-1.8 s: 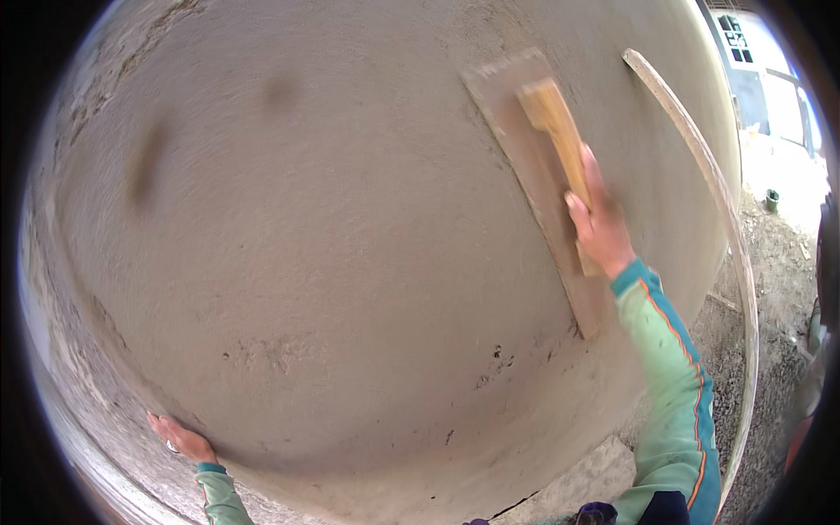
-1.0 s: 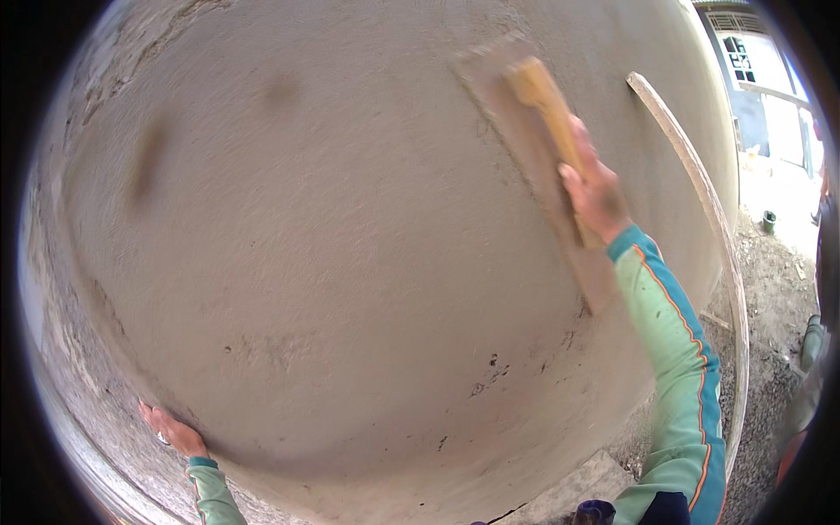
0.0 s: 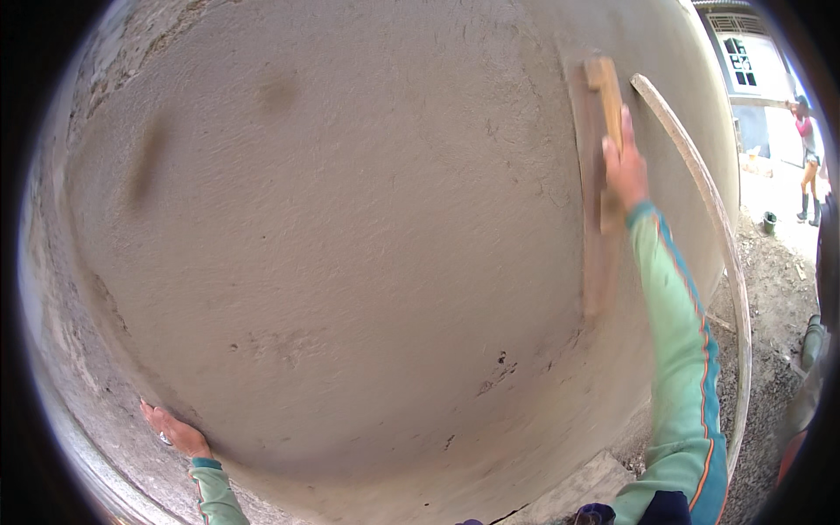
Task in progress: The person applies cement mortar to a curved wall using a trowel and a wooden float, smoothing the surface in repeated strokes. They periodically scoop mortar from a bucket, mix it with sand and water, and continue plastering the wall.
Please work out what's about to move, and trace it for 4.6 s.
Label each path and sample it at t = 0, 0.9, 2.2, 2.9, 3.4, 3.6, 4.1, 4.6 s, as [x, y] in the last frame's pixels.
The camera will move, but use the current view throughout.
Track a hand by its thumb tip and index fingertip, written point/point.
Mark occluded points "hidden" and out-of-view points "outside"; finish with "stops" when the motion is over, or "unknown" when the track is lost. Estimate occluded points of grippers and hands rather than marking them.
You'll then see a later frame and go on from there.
long wooden plastering float: [600, 177] [487, 172] [353, 214] [541, 58] [317, 100] [282, 210] [559, 82] [584, 220]
right hand: [605, 141]/[621, 107] [512, 178]/[510, 121] [347, 248]/[289, 219] [523, 16]/outside [256, 66]/[269, 12] [284, 220]/[235, 169] [547, 32]/outside [590, 196]/[617, 164]

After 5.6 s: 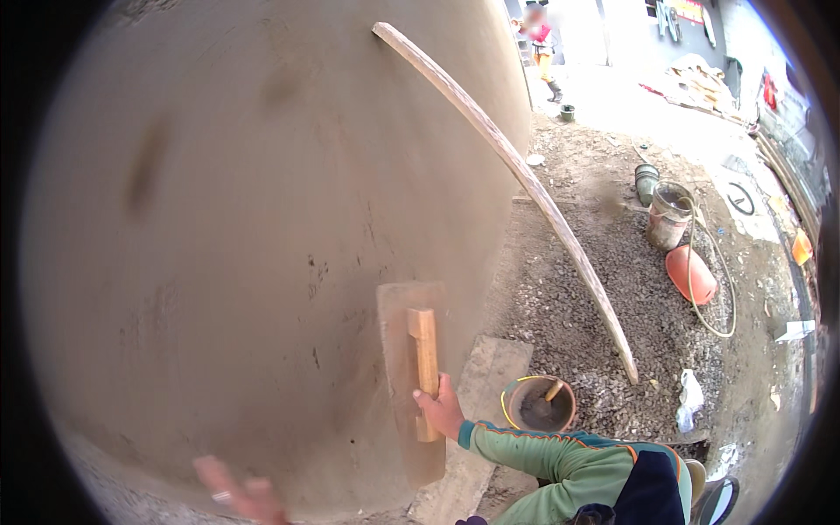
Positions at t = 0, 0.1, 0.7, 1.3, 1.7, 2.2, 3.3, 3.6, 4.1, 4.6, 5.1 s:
long wooden plastering float: [419, 378] [429, 406] [429, 500] [445, 518] [421, 523] outside hidden hidden hidden [418, 471] [421, 301]
metal trowel with wooden handle: [547, 398] [547, 398] [547, 398] [547, 398] [537, 405] [536, 408] [488, 263] [611, 51] [537, 415] [561, 429] hidden
left hand: [226, 485]/[188, 471] [308, 498]/[269, 482] [437, 515]/[421, 509] outside outside outside unknown
right hand: [416, 394]/[426, 378] [423, 410]/[434, 395] [455, 512]/[459, 511] [570, 429]/[568, 425] [541, 411]/[540, 407] [547, 421]/[548, 418] [501, 266]/[483, 255] [559, 39]/[580, 38] [524, 401]/[525, 397] [499, 442]/[495, 433] [436, 288]/[430, 277]

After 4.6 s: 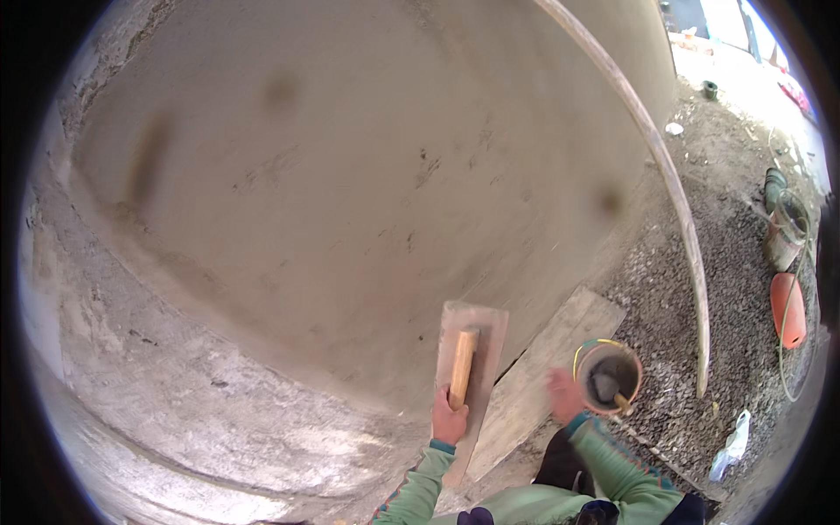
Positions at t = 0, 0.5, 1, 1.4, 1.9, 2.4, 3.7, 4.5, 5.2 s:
long wooden plastering float: [465, 387] [510, 217] [436, 79] [421, 60] [435, 8] [426, 49] [447, 57] [435, 9] [407, 0]
left hand: [464, 406]/[449, 388] [459, 295]/[433, 258] [169, 314]/[150, 316] [172, 317]/[156, 321] stops
right hand: [549, 383]/[550, 374] [525, 206]/[523, 197] [449, 70]/[453, 43] [436, 45]/[437, 19] outside [421, 14]/outside [457, 46]/[460, 20] outside outside

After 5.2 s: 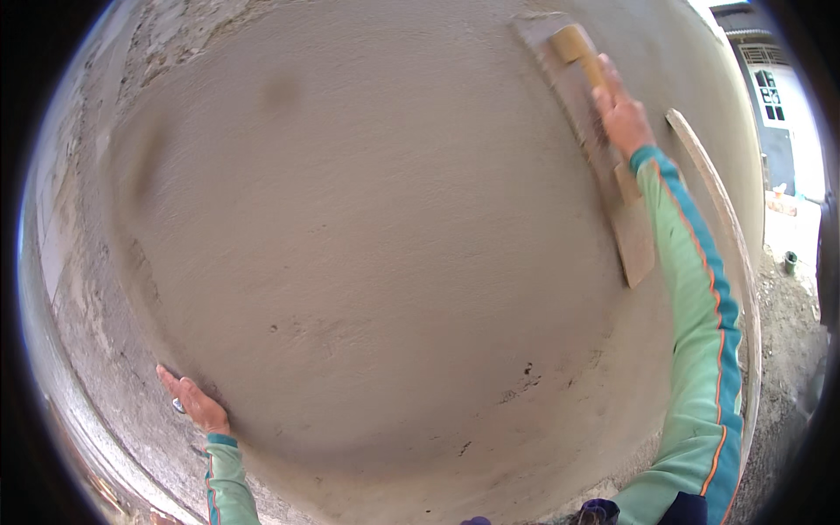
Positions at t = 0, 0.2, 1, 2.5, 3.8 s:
long wooden plastering float: [598, 138] [575, 98] [444, 215] [591, 133] [579, 250]
left hand: [182, 382]/[160, 369] [198, 377]/[179, 364] [188, 381]/[165, 371] unknown
right hand: [591, 88]/[598, 57] [558, 37]/[561, 8] [427, 211]/[383, 170] [594, 80]/[601, 40] [602, 266]/[611, 226]

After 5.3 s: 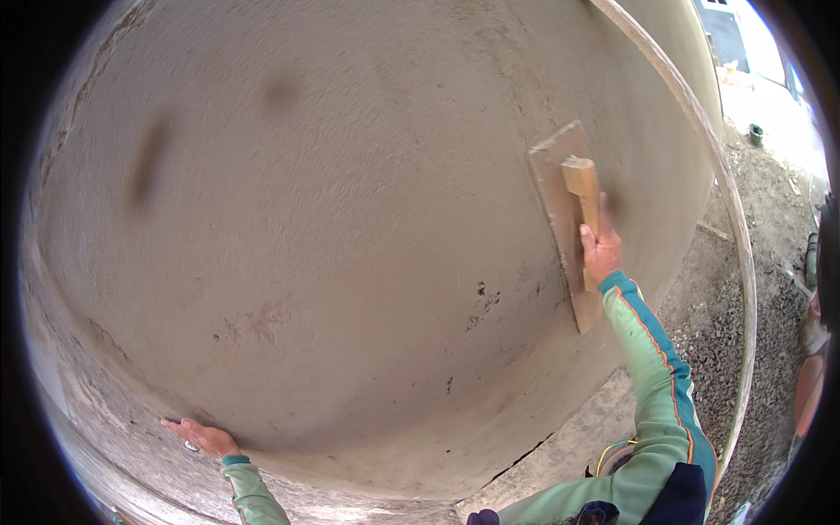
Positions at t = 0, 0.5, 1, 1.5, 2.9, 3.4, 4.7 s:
long wooden plastering float: [575, 226] [541, 155] [556, 147] [534, 130] [579, 225] [349, 262] [385, 469]
right hand: [591, 220]/[609, 190] [555, 137]/[573, 93] [564, 122]/[579, 81] [540, 104]/[552, 61] [595, 196]/[616, 177] [356, 242]/[377, 167] [380, 474]/[398, 469]

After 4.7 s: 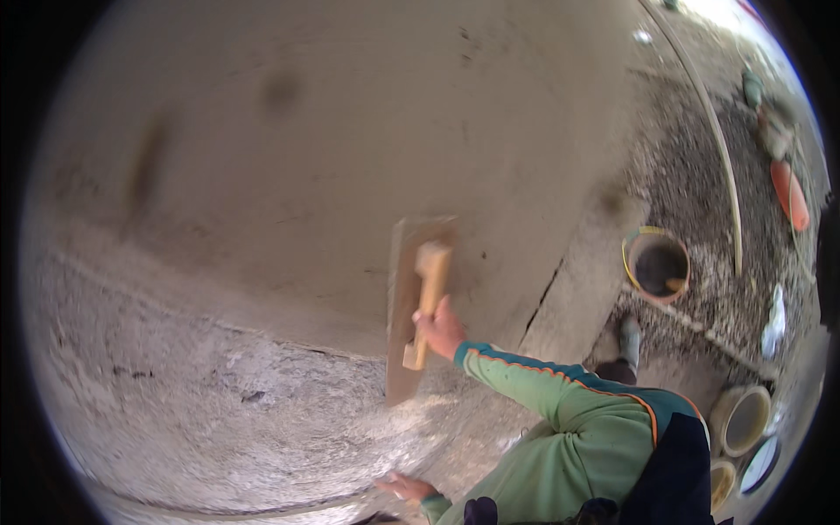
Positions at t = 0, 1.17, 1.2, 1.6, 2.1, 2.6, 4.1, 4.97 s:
long wooden plastering float: [420, 308] [553, 320] [556, 321] [568, 326] [566, 333] [562, 326] [559, 330] [529, 388]
metal trowel with wooden handle: [665, 281] [665, 281] [665, 281] [658, 284] [603, 236] [621, 246] [672, 271] [697, 287]
left hand: [390, 470]/[370, 477] [552, 335]/[546, 309] [554, 335]/[548, 309] [568, 339]/[561, 317] [568, 348]/[560, 325] [565, 341]/[554, 321] [590, 326]/[600, 308] [546, 378]/[549, 356]
right hand: [418, 314]/[433, 303] [618, 300]/[618, 298] [633, 294]/[636, 290] [666, 288]/[668, 289] [606, 245]/[605, 247] [627, 266]/[630, 262] [674, 281]/[678, 276] [699, 313]/[701, 307]

